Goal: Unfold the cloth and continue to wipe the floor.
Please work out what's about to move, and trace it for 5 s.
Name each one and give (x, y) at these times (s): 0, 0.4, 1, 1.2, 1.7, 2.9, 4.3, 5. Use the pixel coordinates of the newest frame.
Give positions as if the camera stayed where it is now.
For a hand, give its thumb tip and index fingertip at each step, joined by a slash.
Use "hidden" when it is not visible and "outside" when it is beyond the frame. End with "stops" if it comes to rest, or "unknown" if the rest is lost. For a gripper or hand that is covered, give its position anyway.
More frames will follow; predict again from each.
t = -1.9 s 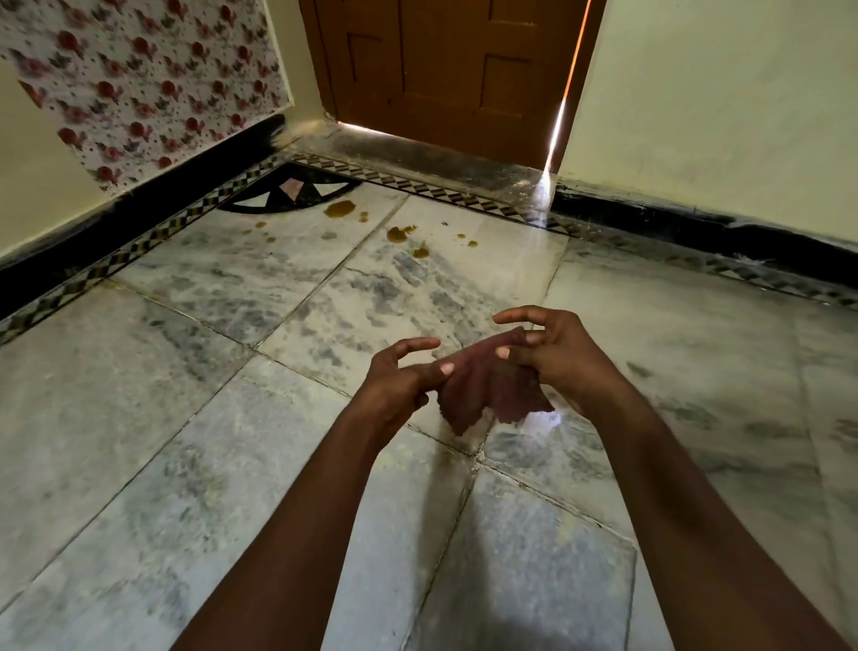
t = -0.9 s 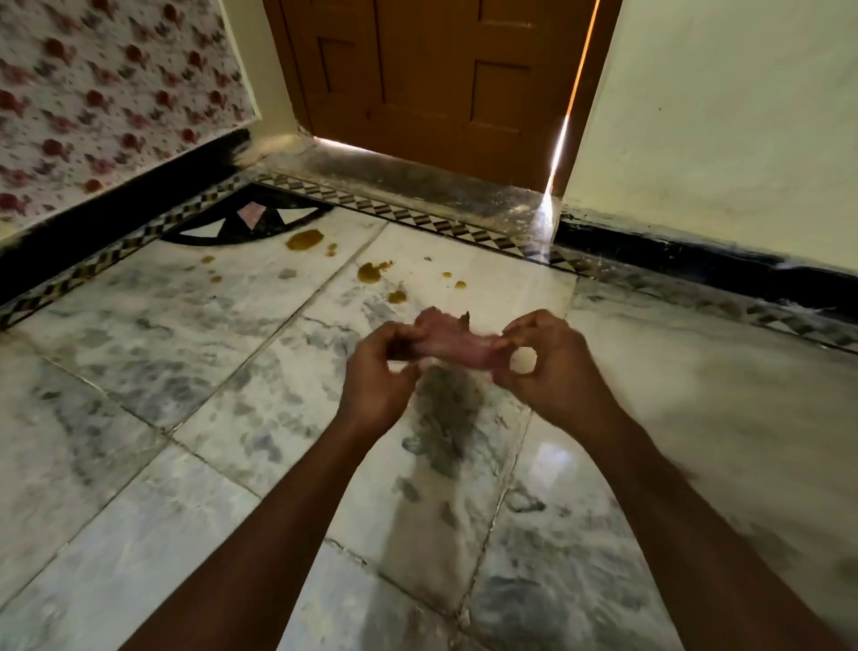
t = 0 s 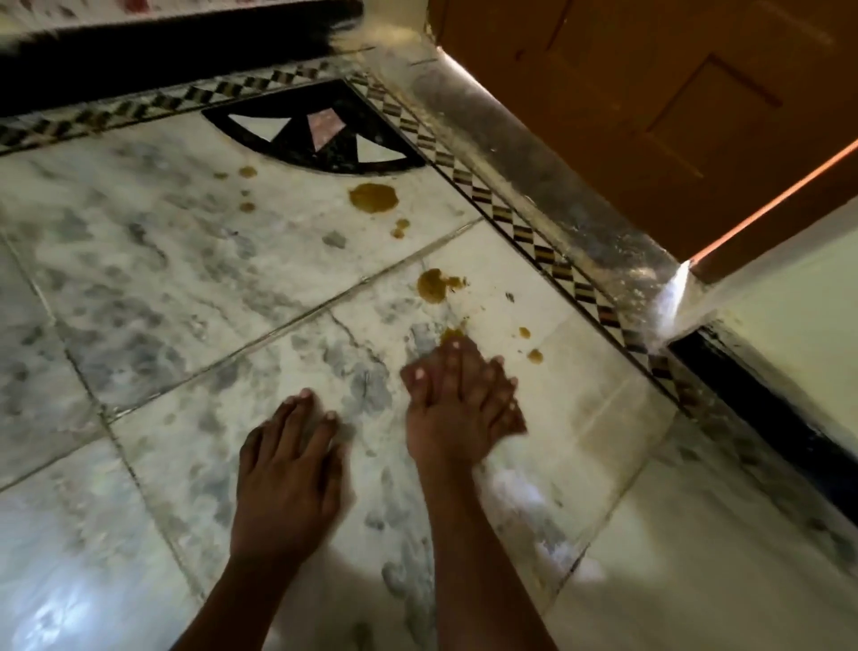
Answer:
maroon cloth: (463, 385) (541, 440) (475, 402) (454, 452) (440, 397) (363, 290) (320, 280) (365, 276)
left hand: (335, 450)/(327, 415) (338, 450)/(328, 413) (339, 458)/(328, 421) (305, 395)/(294, 359) (249, 360)/(226, 326) (246, 353)/(226, 326) (241, 350)/(214, 312) (243, 348)/(216, 309)
right hand: (424, 377)/(459, 347) (502, 422)/(534, 392) (432, 411)/(453, 371) (420, 476)/(428, 422) (403, 411)/(430, 364) (328, 302)/(341, 263) (287, 298)/(296, 260) (329, 274)/(355, 241)

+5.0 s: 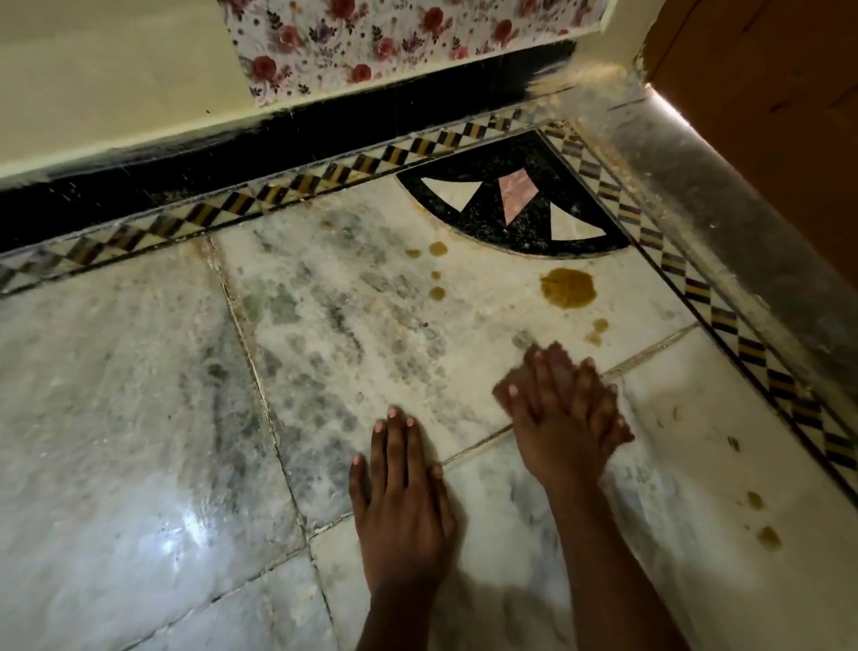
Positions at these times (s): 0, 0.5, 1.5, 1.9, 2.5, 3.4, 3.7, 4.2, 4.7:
maroon cloth: (559, 397) (546, 417) (432, 285) (446, 268) (347, 247) (350, 208) (419, 221) (474, 226) (473, 243)
left hand: (429, 471)/(405, 421) (398, 455)/(382, 405) (325, 355)/(298, 319) stops
right hand: (517, 387)/(549, 351) (502, 407)/(529, 367) (392, 298)/(405, 261) (405, 263)/(425, 232) (316, 262)/(317, 224) (311, 222)/(321, 189) (386, 227)/(405, 194) (438, 221)/(466, 198) (426, 238)/(452, 210)

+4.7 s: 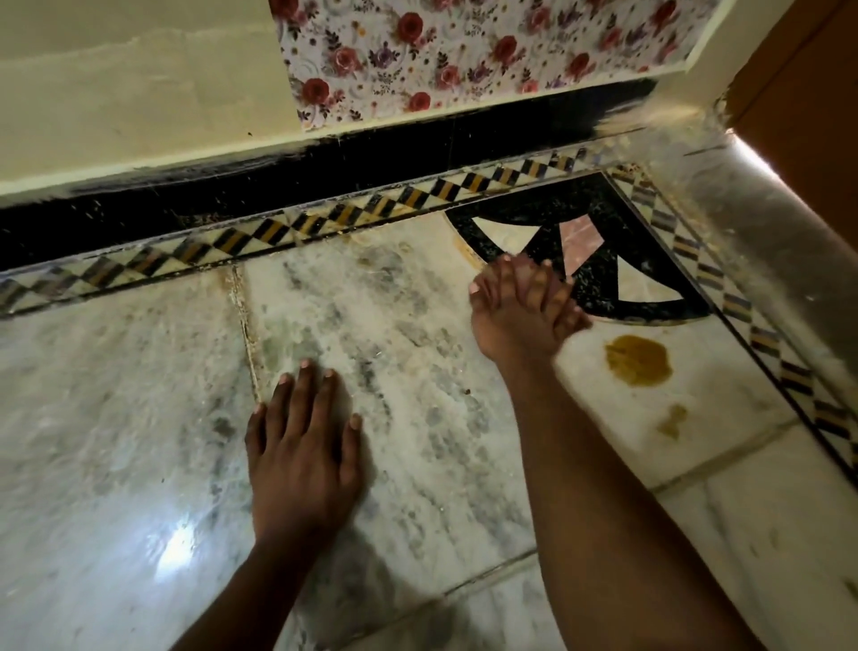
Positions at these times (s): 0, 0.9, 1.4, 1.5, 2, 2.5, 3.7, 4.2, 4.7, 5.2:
maroon cloth: (528, 298) (495, 391) (499, 376) (500, 377) (500, 375) (530, 378) (527, 364) (572, 466) (574, 418) (624, 400)
left hand: (351, 419)/(323, 373) (353, 419)/(324, 373) (353, 420)/(325, 372) (353, 419)/(325, 371) (353, 418)/(327, 372) (352, 418)/(327, 374) (352, 420)/(327, 376) (452, 372)/(445, 323) stops
right hand: (475, 288)/(506, 258) (504, 354)/(499, 343) (470, 369)/(499, 343) (460, 375)/(492, 338) (457, 375)/(488, 334) (498, 385)/(512, 339) (481, 360)/(508, 321) (534, 470)/(552, 417) (544, 422)/(551, 377) (588, 405)/(596, 361)

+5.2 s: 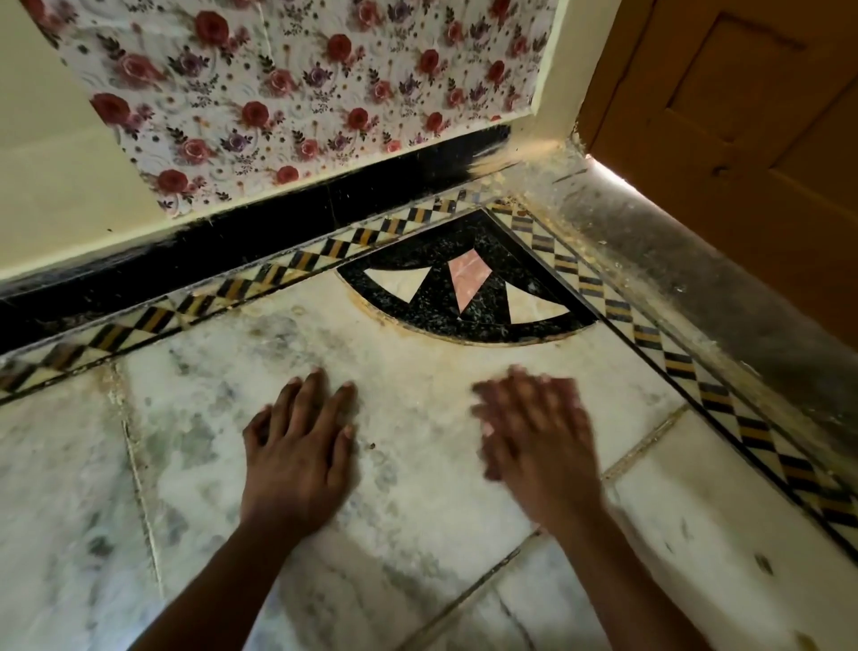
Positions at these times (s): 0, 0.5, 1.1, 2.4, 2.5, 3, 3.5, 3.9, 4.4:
maroon cloth: (527, 420) (530, 397) (513, 311) (407, 329) (474, 311) (531, 359) (552, 404) (568, 441) (690, 545)
left hand: (345, 427)/(343, 378) (345, 427)/(345, 381) (343, 429)/(342, 383) (343, 427)/(342, 381) (343, 427)/(342, 381) (344, 430)/(342, 384) (347, 428)/(347, 384) (390, 463)/(377, 419) (507, 564)/(487, 507)
right hand: (494, 433)/(497, 387) (495, 408)/(497, 361) (469, 303)/(494, 279) (386, 357)/(375, 322) (444, 318)/(447, 288) (492, 367)/(498, 327) (507, 401)/(518, 360) (541, 454)/(537, 402) (642, 544)/(635, 482)

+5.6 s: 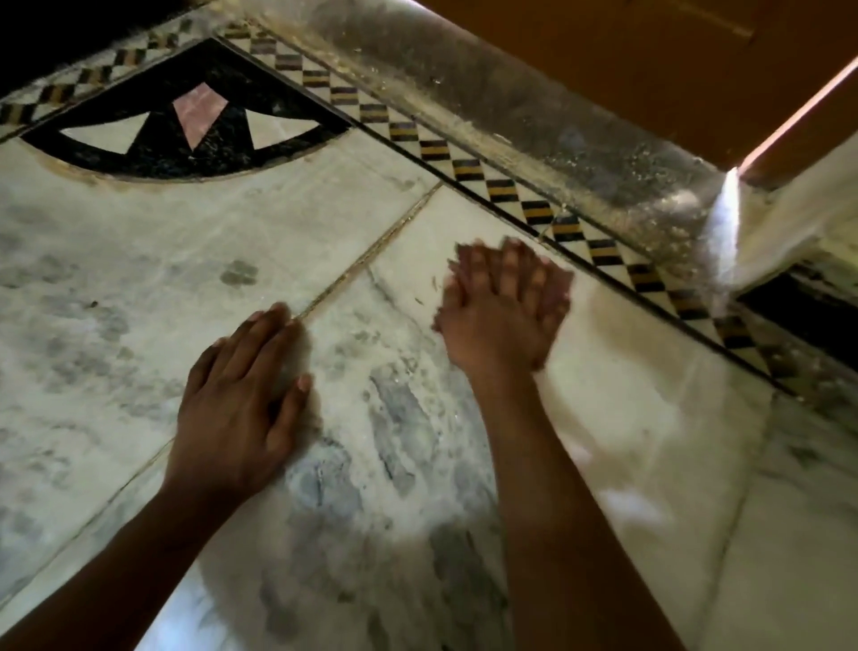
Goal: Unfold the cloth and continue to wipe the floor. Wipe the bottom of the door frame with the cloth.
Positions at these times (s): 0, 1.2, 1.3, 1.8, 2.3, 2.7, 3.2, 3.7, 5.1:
maroon cloth: (505, 297) (526, 392) (577, 468) (578, 387) (477, 276) (586, 256) (584, 320) (644, 376) hidden
left hand: (300, 376)/(291, 322) (356, 393)/(322, 322) (421, 421)/(391, 347) (432, 431)/(394, 372) (433, 429)/(394, 370) stops
right hand: (458, 273)/(487, 237) (474, 411)/(480, 351) (532, 501)/(529, 438) (536, 408)/(537, 356) (438, 291)/(440, 248) (540, 234)/(572, 209) (536, 305)/(566, 267) (595, 356)/(624, 319) unknown

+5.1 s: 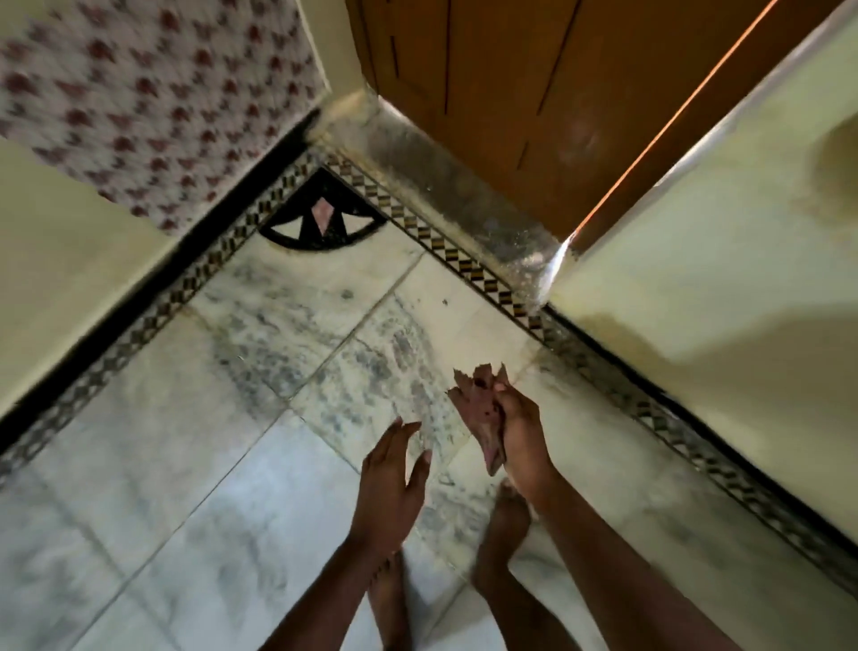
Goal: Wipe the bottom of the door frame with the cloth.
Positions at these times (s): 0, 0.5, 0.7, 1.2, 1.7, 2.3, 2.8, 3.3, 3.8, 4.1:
maroon cloth: (480, 411) outside hidden hidden hidden hidden hidden hidden outside outside

